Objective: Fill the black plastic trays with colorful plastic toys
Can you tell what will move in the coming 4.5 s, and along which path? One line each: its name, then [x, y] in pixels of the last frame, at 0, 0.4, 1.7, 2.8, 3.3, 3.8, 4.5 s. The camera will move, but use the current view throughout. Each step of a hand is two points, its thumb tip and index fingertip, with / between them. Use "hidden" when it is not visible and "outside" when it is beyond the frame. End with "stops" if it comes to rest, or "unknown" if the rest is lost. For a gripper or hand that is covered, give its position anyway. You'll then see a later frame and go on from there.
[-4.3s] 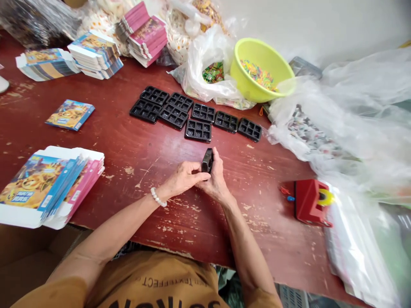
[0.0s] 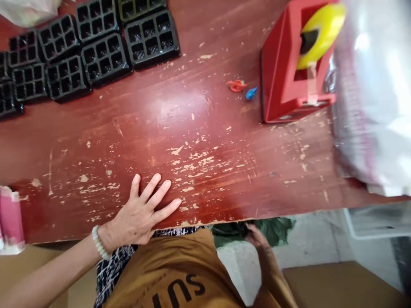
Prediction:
black six-cell tray: hidden hidden hidden hidden hidden [320, 267] [407, 192]
stack of black trays: hidden hidden hidden hidden hidden [297, 267] [316, 215]
left hand: [160, 224]/[181, 201] [161, 222]/[180, 200] [161, 227]/[174, 199] [161, 226]/[168, 194] [154, 215]/[177, 198] [158, 216]/[180, 205] [156, 213]/[179, 202]

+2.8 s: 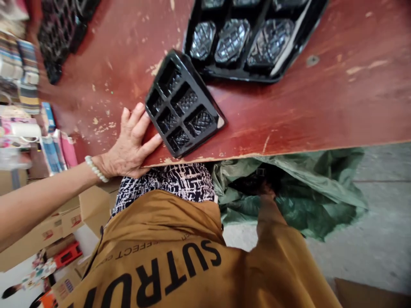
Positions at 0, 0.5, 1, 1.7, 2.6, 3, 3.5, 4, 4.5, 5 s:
black six-cell tray: hidden hidden [405, 249] hidden outside stops
stack of black trays: hidden hidden [365, 264] outside [83, 188] [112, 161] [117, 159] [123, 154] [126, 152] [122, 149]
left hand: [158, 170]/[164, 137] [156, 162]/[169, 135] [159, 163]/[164, 136] [158, 161]/[166, 135] [76, 184]/[130, 140] [100, 153]/[119, 125] [110, 150]/[120, 128] [119, 148]/[127, 129] [123, 145]/[130, 130] [114, 142]/[122, 120]

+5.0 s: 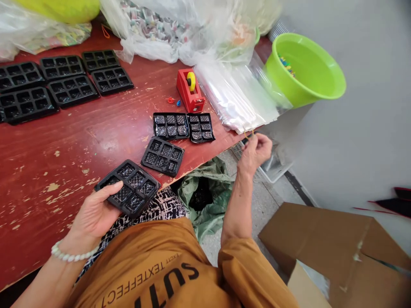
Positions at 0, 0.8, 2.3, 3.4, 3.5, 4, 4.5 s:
stack of black trays: [162, 157] [159, 148] stops
stack of black trays: [128, 188] [115, 190] [45, 163] [65, 173] [64, 174] [67, 177] [70, 177]
left hand: [126, 183]/[123, 168] [121, 197]/[122, 167] outside outside outside outside outside
right hand: [256, 134]/[254, 136] [139, 205]/[143, 155] [37, 190]/[35, 133] [71, 192]/[52, 153] [70, 192]/[51, 153] [76, 191]/[54, 156] [82, 191]/[55, 158]

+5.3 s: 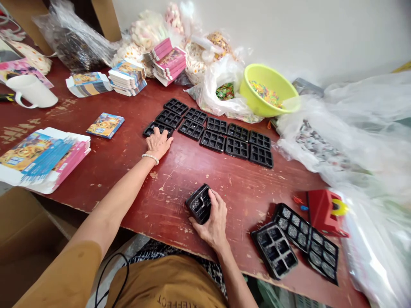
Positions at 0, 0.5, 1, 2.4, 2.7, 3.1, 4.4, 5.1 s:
stack of black trays: [200, 204] [252, 168] [261, 156] [194, 183] [206, 190] [229, 185] [225, 186] [237, 214]
black six-cell tray: hidden hidden hidden hidden [191, 191] [190, 179] [183, 144] [183, 144]
left hand: [172, 137]/[167, 135] [198, 154]/[203, 141] [212, 146]/[214, 138] [194, 203]/[180, 205] [195, 196]/[183, 200] [193, 180]/[182, 183] [205, 182]/[199, 183] [211, 214]/[204, 213]
right hand: [194, 215]/[209, 190] [233, 173]/[266, 170] [245, 160]/[273, 153] [175, 204]/[203, 167] [200, 201]/[204, 175] [210, 192]/[236, 171] [213, 193]/[229, 174] [227, 222]/[232, 180]

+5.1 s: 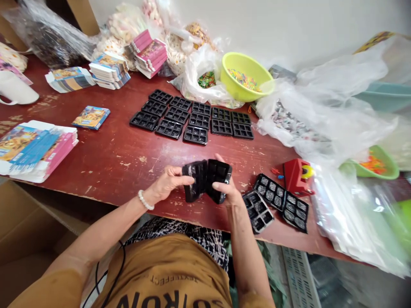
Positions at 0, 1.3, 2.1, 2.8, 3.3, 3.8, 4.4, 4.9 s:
stack of black trays: [218, 179] [219, 193] [212, 196] [211, 183] [257, 177] [282, 179] [217, 176] [258, 167]
black six-cell tray: [195, 179] [219, 147] [220, 142] stops
black six-cell tray: hidden hidden hidden hidden [214, 176] [243, 164] stops
left hand: [194, 179]/[190, 181] [225, 148]/[214, 153] [206, 179]/[209, 172] [213, 198]/[204, 206] [220, 182]/[212, 178] [246, 183]/[244, 182] [217, 190]/[213, 192] [210, 169]/[204, 169]
right hand: [209, 184]/[214, 155] [247, 167]/[252, 141] [207, 215]/[214, 177] [199, 204]/[211, 167] [245, 185]/[256, 157] [261, 180]/[292, 163] [205, 188]/[222, 157] [237, 171]/[258, 148]

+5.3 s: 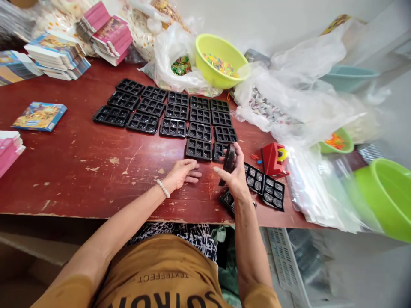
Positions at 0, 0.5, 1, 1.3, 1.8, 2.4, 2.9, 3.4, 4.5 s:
stack of black trays: [229, 202] [229, 202] [229, 202] [229, 202] [229, 202] [229, 202] [229, 202] [229, 202] [195, 198]
stack of black trays: [229, 163] [179, 175] [175, 165] [170, 170] [200, 163] [153, 170] [132, 142] [135, 142] [135, 142]
black six-cell tray: hidden hidden hidden hidden hidden hidden [89, 136] [99, 134] [99, 134]
left hand: [200, 164]/[198, 165] [182, 188]/[176, 194] [179, 183]/[171, 191] [175, 180]/[164, 188] [173, 158]/[169, 160] [160, 184]/[155, 187] [90, 136]/[88, 142] [96, 150]/[97, 154] [191, 219]/[183, 226]
right hand: [211, 168]/[233, 142] [168, 199]/[180, 155] [160, 189]/[182, 145] [166, 189]/[181, 148] [181, 174]/[206, 142] [144, 193]/[162, 147] [135, 162]/[128, 127] [162, 166]/[171, 136] [181, 215]/[208, 177]

